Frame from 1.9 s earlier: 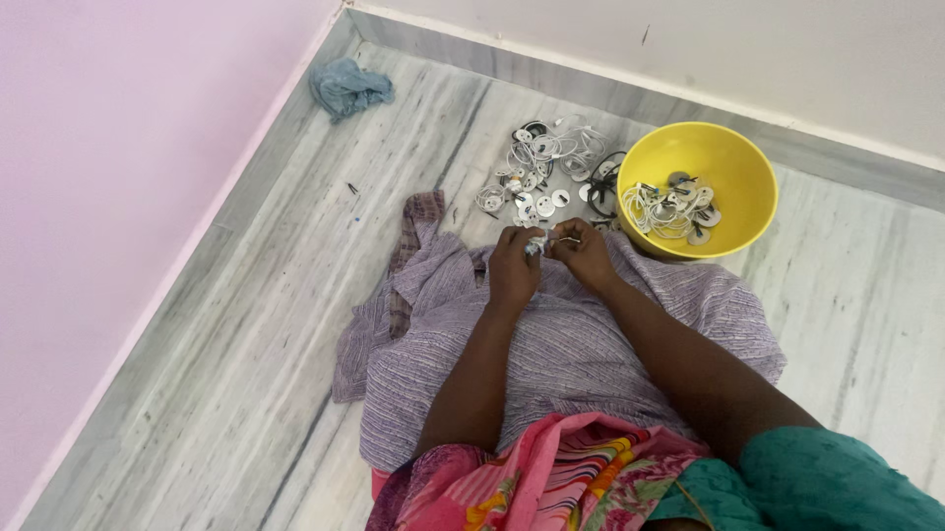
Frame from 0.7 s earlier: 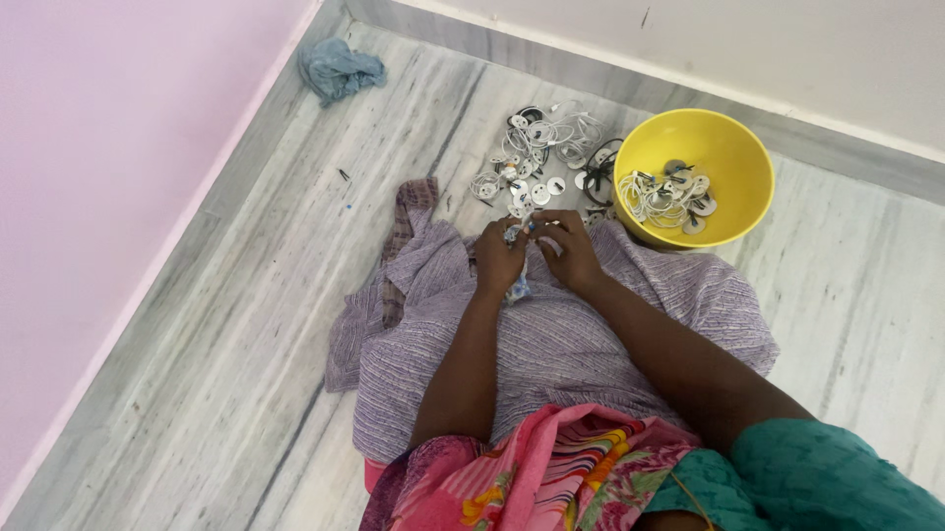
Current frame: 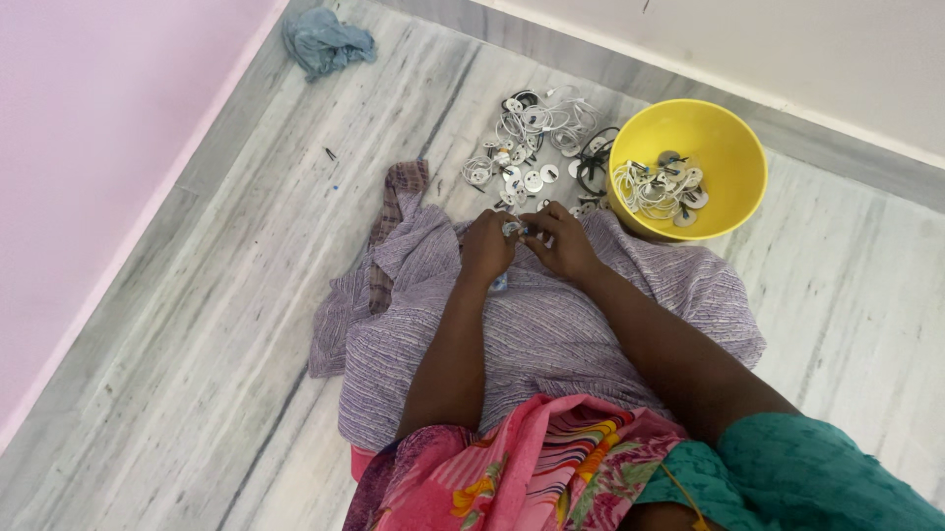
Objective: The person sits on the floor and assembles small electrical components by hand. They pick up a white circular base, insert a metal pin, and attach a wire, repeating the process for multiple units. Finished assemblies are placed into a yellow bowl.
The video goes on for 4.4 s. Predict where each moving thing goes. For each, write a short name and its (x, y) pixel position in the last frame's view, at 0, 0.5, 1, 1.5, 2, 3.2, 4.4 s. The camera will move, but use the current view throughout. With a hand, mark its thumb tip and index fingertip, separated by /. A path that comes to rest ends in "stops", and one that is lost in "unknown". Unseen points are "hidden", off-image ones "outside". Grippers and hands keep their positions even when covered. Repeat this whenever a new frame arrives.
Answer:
blue and white patterned rag: (511, 229) (504, 222) (531, 225) (522, 224) (528, 225) (483, 209) (493, 208)
round metal disc with short wire: (524, 226) (539, 223) (543, 221) (536, 221) (538, 230) hidden hidden
left hand: (518, 233)/(512, 222) (512, 222)/(509, 207) (528, 234)/(535, 208) (521, 232)/(526, 210) (523, 234)/(529, 212) (492, 194)/(486, 192) (504, 199)/(498, 196)
right hand: (525, 244)/(523, 219) (543, 222)/(552, 218) (548, 215)/(547, 211) (546, 224)/(546, 220) (541, 231)/(543, 225) (621, 173)/(648, 143) (547, 183)/(552, 184)

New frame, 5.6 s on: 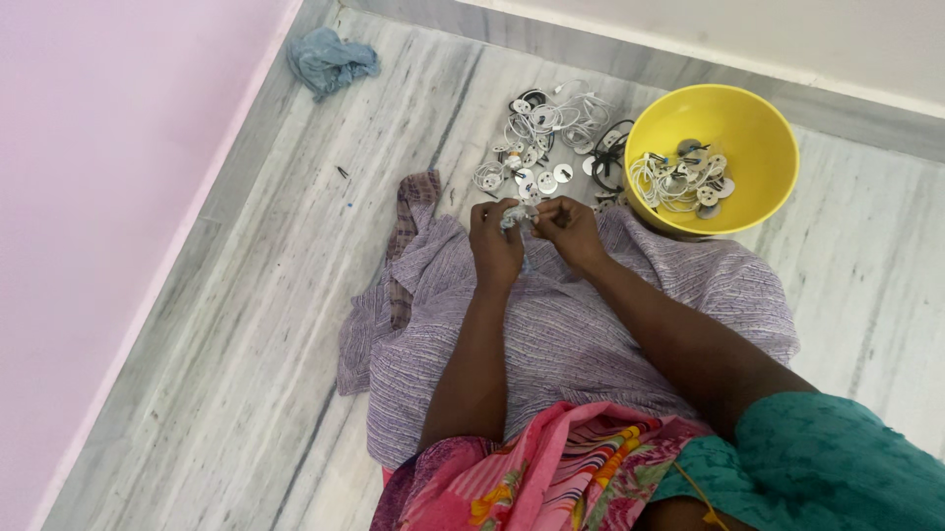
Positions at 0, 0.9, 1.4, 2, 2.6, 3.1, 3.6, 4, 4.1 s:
blue and white patterned rag: (512, 217) (521, 220) (530, 225) (522, 220) (522, 220) (510, 222) stops

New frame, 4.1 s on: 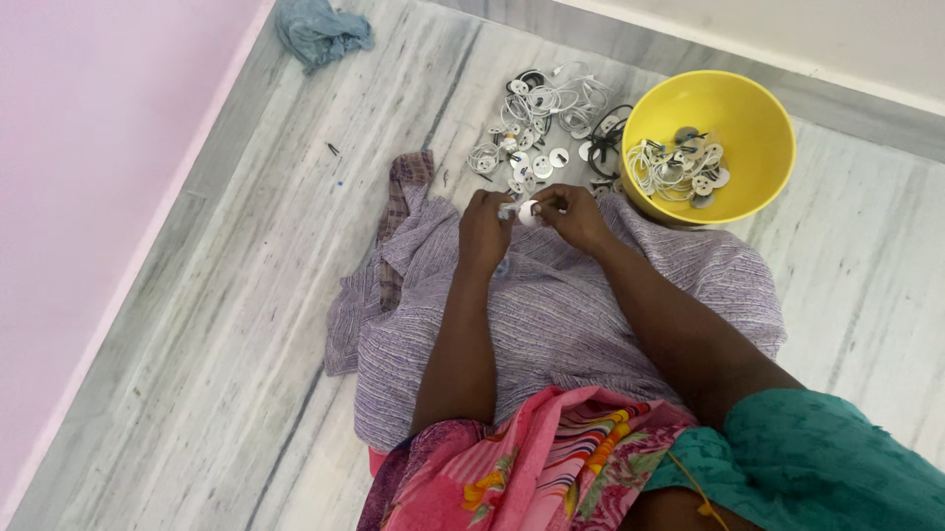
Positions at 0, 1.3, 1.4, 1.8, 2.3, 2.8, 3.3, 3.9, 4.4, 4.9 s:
blue and white patterned rag: (506, 209) (527, 208) (527, 208) (529, 208) (524, 207) (511, 215) (519, 203) (519, 191) (511, 192) (448, 173)
left hand: (514, 215)/(509, 198) (522, 220)/(527, 191) (525, 218)/(527, 191) (524, 222)/(526, 193) (525, 216)/(526, 191) (493, 190)/(481, 182) (486, 187)/(468, 166) (520, 208)/(511, 197) (527, 202)/(504, 171) (460, 180)/(438, 163)
right hand: (538, 210)/(536, 202) (535, 205)/(541, 197) (536, 205)/(542, 196) (538, 202)/(543, 195) (543, 197)/(550, 189) (634, 142)/(664, 119) (534, 218)/(534, 196) (529, 212)/(533, 186) (527, 211)/(527, 185) (545, 186)/(547, 172)

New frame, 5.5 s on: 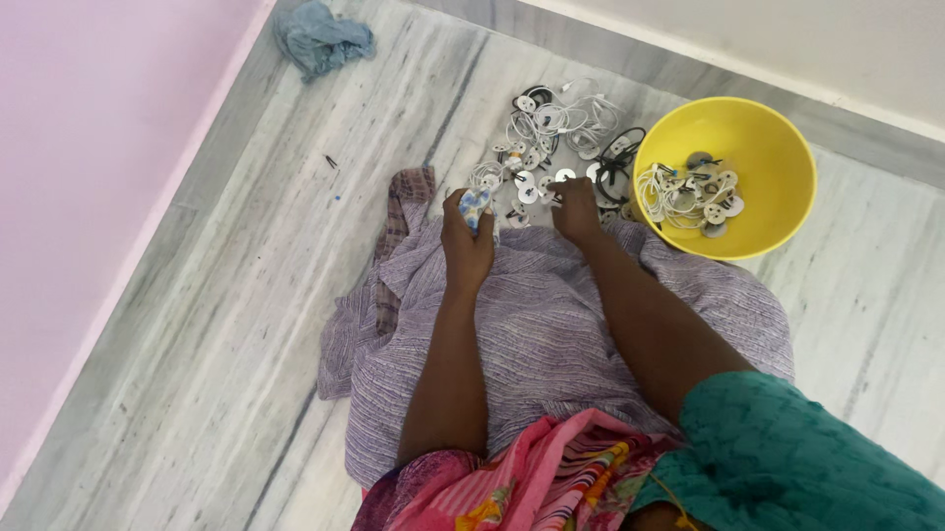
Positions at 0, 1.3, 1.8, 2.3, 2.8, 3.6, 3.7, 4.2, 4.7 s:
blue and white patterned rag: (474, 207) (523, 226) (531, 232) (532, 231) (518, 229) (506, 229) (505, 228) (501, 224) (512, 225)
round metal disc with short wire: (548, 195) (542, 221) (545, 225) (549, 216) (548, 219) (531, 235) (533, 237) (539, 225) (544, 221)
left hand: (487, 211)/(466, 190) (525, 240)/(516, 209) (532, 244)/(527, 214) (537, 241)/(523, 213) (530, 232)/(511, 213) (519, 231)/(505, 215) (519, 232)/(505, 215) (514, 223)/(495, 206) (520, 228)/(511, 207)
right hand: (554, 208)/(549, 189) (550, 231)/(550, 218) (548, 234)/(547, 219) (550, 228)/(559, 209) (548, 230)/(558, 218) (533, 259)/(531, 225) (533, 254)/(534, 224) (553, 228)/(552, 219) (552, 228)/(556, 217)

